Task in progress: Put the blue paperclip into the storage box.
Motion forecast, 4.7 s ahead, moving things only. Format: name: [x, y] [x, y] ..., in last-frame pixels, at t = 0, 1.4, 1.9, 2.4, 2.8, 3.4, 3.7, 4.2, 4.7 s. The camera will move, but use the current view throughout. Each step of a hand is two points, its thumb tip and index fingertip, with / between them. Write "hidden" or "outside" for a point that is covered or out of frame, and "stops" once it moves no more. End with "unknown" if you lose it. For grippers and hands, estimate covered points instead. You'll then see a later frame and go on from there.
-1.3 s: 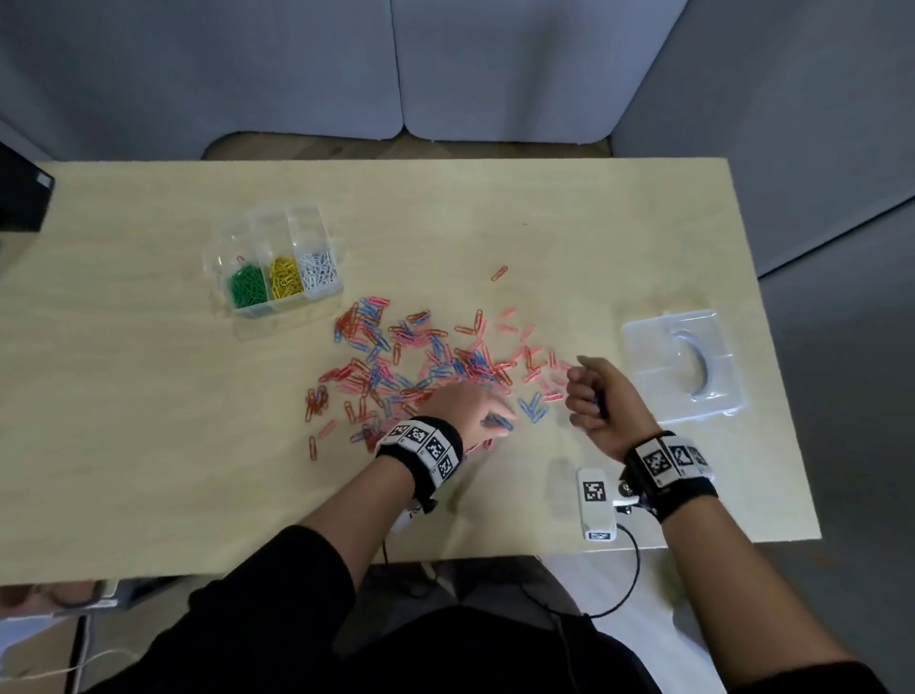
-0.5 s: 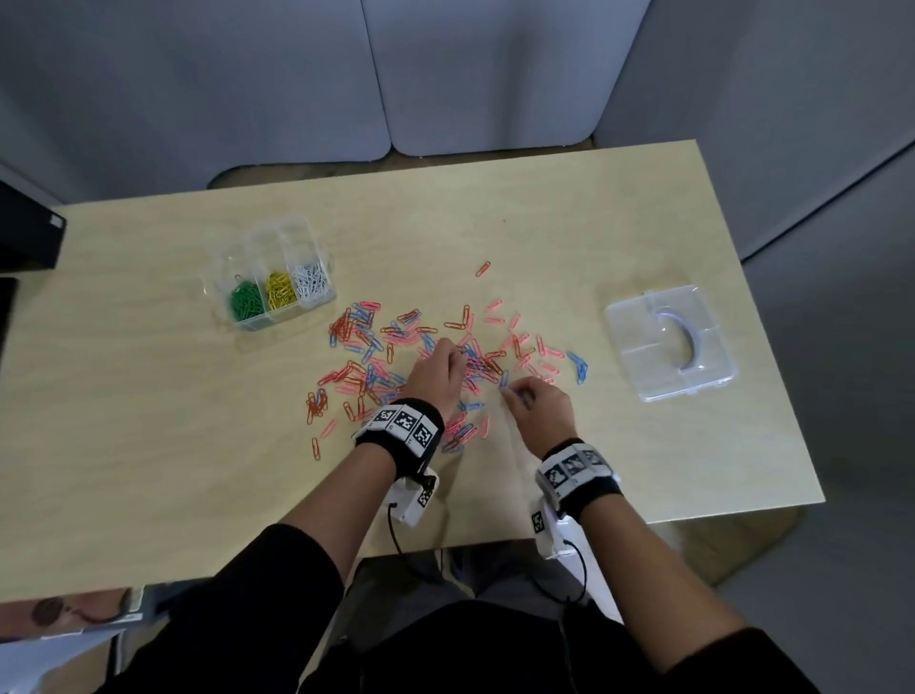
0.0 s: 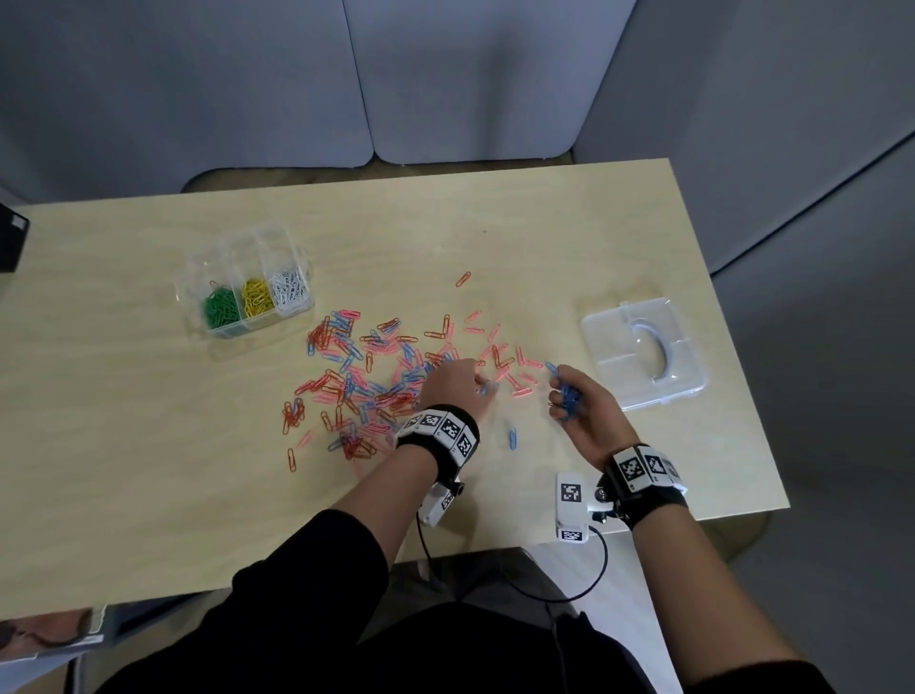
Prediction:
bunch of blue paperclips: [569, 398] [336, 237] [294, 226] [289, 233] [284, 238] [278, 246] stops
left hand: [495, 382]/[483, 386] [271, 245]/[269, 248] [262, 232]/[286, 226] [214, 266]/[224, 239] [234, 310]/[244, 285] [315, 349]/[311, 347] [296, 354]/[299, 347] [323, 355]/[325, 354] [331, 357]/[318, 358]
right hand: [559, 374]/[556, 373] [307, 214]/[317, 227] [277, 206]/[292, 222] [262, 226]/[265, 230] [274, 231]/[262, 231] [338, 315]/[342, 309] [339, 317]/[345, 321] [376, 308]/[357, 310] [383, 324]/[374, 321]

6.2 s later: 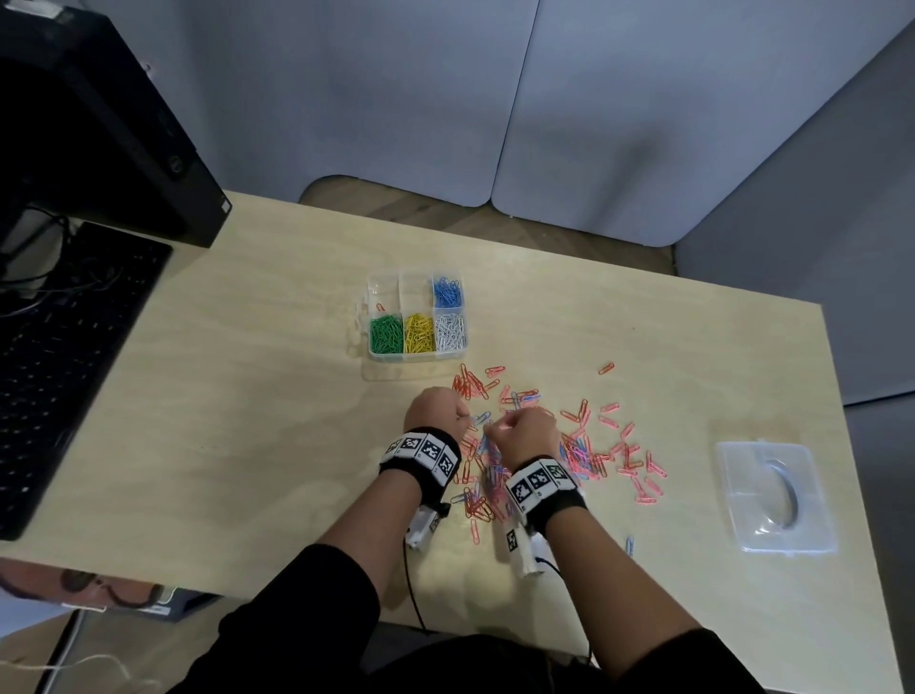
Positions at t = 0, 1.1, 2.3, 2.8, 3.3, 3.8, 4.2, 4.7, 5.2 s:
bunch of blue paperclips: hidden hidden hidden hidden [579, 399] [578, 415] [577, 429] [575, 446] [565, 450]
small bunch of blue paperclips: hidden hidden hidden hidden hidden [537, 411] [512, 395] [509, 403] [505, 411]
left hand: [466, 412]/[465, 417] [489, 416]/[480, 424] [512, 407]/[506, 411] [488, 406]/[482, 410] [486, 400]/[496, 418] [571, 411]/[563, 422] [537, 394]/[533, 402] [542, 420]/[548, 416] [539, 422]/[531, 425]
right hand: [492, 429]/[499, 443] [521, 401]/[521, 410] [533, 393]/[539, 389] [540, 391]/[548, 390] [557, 394]/[558, 395] [581, 411]/[572, 422] [589, 426]/[580, 422] [547, 447]/[565, 439] [549, 446]/[554, 452]

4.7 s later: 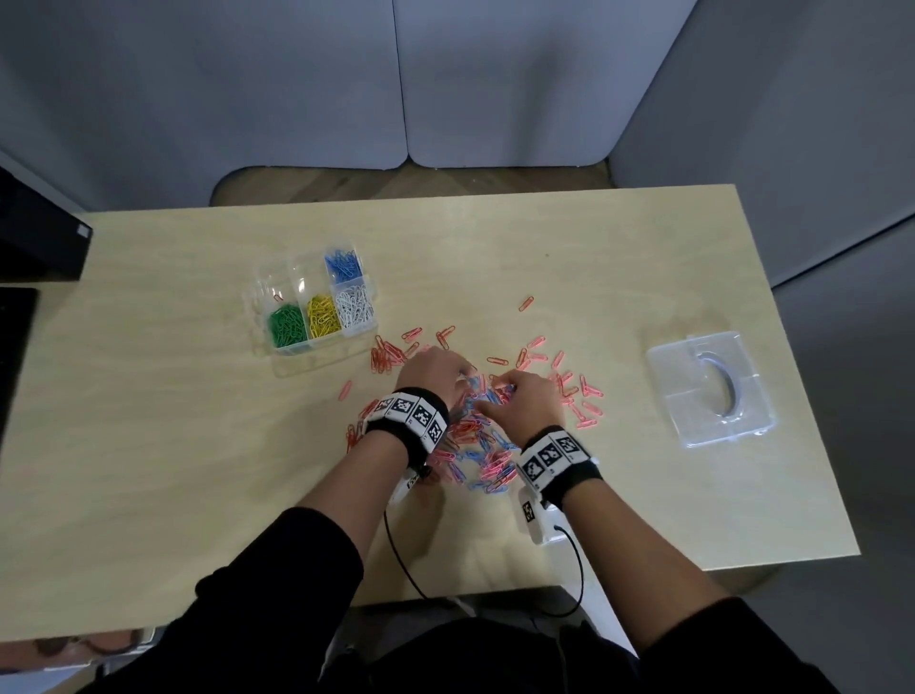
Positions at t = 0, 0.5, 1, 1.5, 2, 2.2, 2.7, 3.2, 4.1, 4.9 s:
bunch of blue paperclips: [506, 389] [497, 396] [507, 411] [488, 411] [467, 410] [462, 409] hidden hidden [494, 398] [532, 401]
left hand: [466, 372]/[473, 366] [465, 375]/[458, 379] [438, 383]/[433, 389] [404, 397]/[392, 410] [383, 405]/[388, 408] [402, 411]/[392, 411] [371, 398]/[371, 402] [389, 400]/[380, 404] [401, 404]/[401, 406] [443, 410]/[442, 430]
right hand: [477, 398]/[496, 385] [479, 396]/[487, 400] [496, 395]/[487, 378] [483, 328]/[486, 330] [453, 379]/[437, 398] [437, 418]/[445, 412] [446, 406]/[436, 399] [416, 415]/[432, 412] [460, 405]/[470, 409] [522, 379]/[509, 381]

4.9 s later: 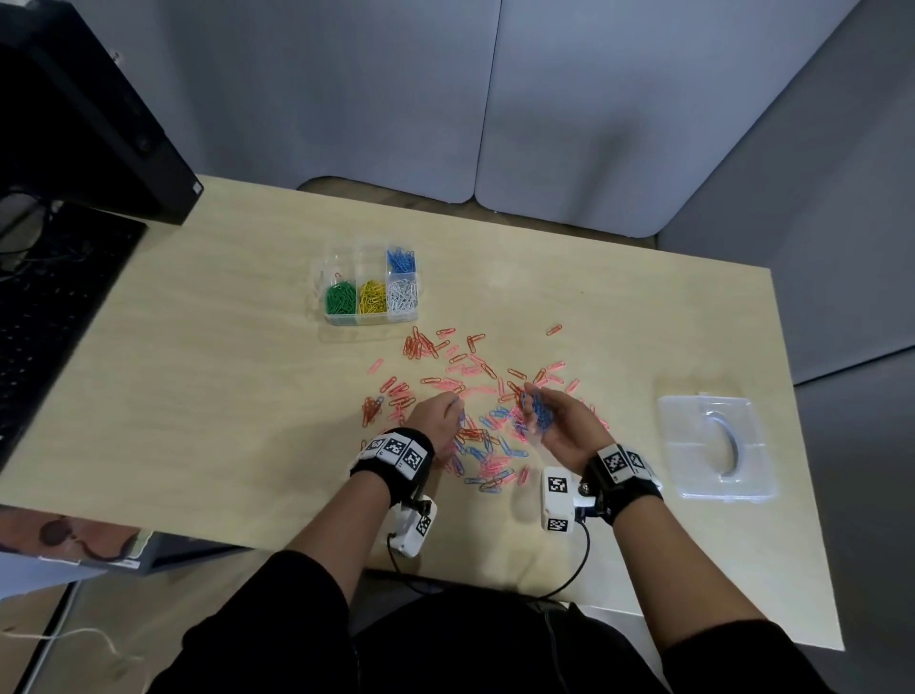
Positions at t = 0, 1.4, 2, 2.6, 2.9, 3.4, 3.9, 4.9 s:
bunch of blue paperclips: [542, 412] hidden [579, 410] [572, 414] [555, 436] hidden hidden hidden
left hand: [459, 403]/[454, 420] [516, 388]/[514, 387] [525, 396]/[527, 391] [511, 398]/[504, 402] [497, 395]/[487, 412] [484, 408]/[478, 426] [475, 391]/[473, 416] [472, 386]/[491, 382]
right hand: [537, 391]/[525, 388] [549, 391]/[551, 407] [552, 412]/[558, 408] [546, 411]/[549, 412] [543, 413]/[527, 415] [536, 420]/[550, 431] [515, 426]/[521, 428] [525, 399]/[531, 408]

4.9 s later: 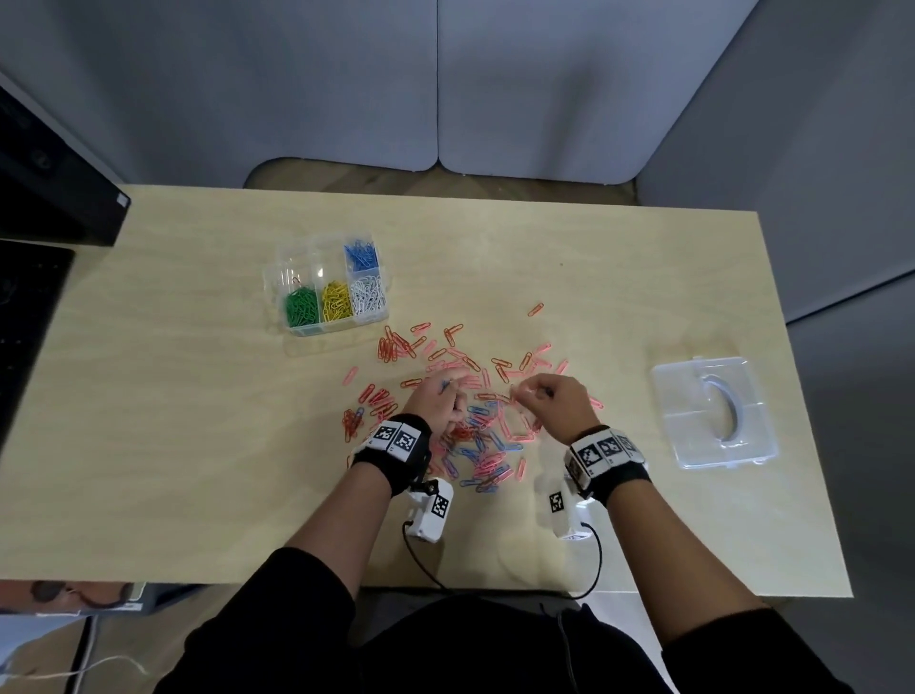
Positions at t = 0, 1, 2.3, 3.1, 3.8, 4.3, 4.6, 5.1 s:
bunch of blue paperclips: hidden hidden [527, 446] [505, 368] [405, 232] [376, 246] [360, 253] [360, 253]
small bunch of blue paperclips: [446, 385] [460, 395] hidden hidden hidden hidden [327, 250] [355, 260]
left hand: [455, 384]/[475, 377] [468, 403]/[462, 416] [477, 458]/[473, 447] [367, 346]/[369, 376] [357, 215]/[354, 241] [308, 218]/[338, 238] [318, 243]/[316, 223] [360, 252]/[364, 245]
right hand: [512, 390]/[520, 398] [494, 397]/[501, 402] [517, 430]/[500, 428] [482, 376]/[468, 369] [391, 220]/[378, 219] [358, 231]/[350, 225] [355, 228]/[345, 224] [413, 394]/[417, 389]

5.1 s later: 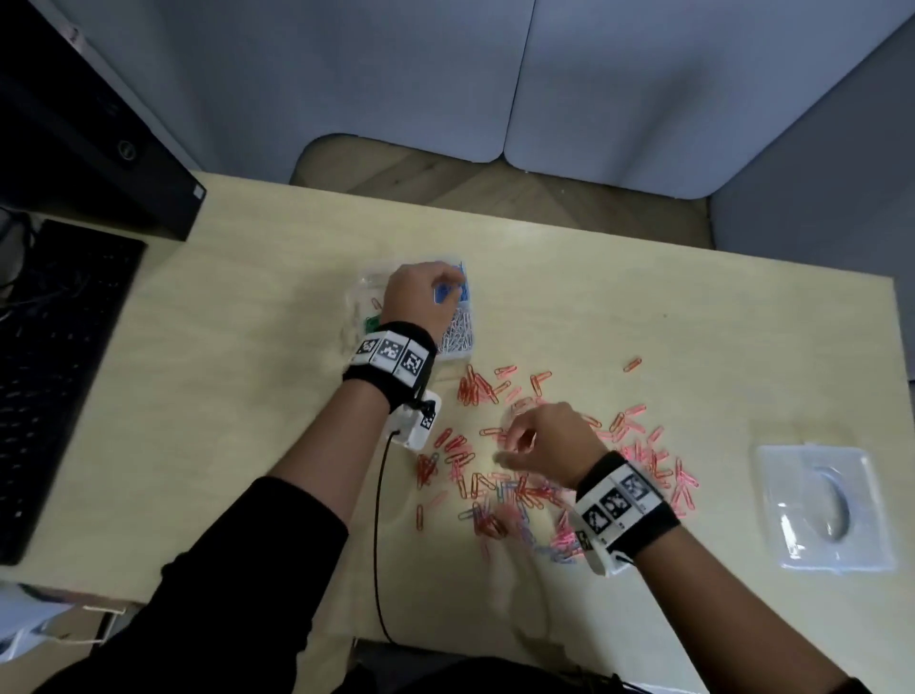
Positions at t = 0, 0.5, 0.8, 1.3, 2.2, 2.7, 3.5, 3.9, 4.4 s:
left hand: [458, 291]/[462, 284] [441, 467]/[433, 465] [435, 475]/[434, 470] [433, 469]/[437, 472] [468, 526]/[463, 515] [461, 495]/[449, 513] [495, 474]/[493, 485] [503, 467]/[504, 482] [495, 478]/[511, 479]
right hand: [499, 457]/[504, 450] [540, 451]/[536, 454] [495, 491]/[509, 495] [526, 485]/[524, 488] [511, 490]/[497, 477] [480, 509]/[490, 515] [575, 488]/[564, 479] [530, 521]/[544, 531] [533, 510]/[533, 513]

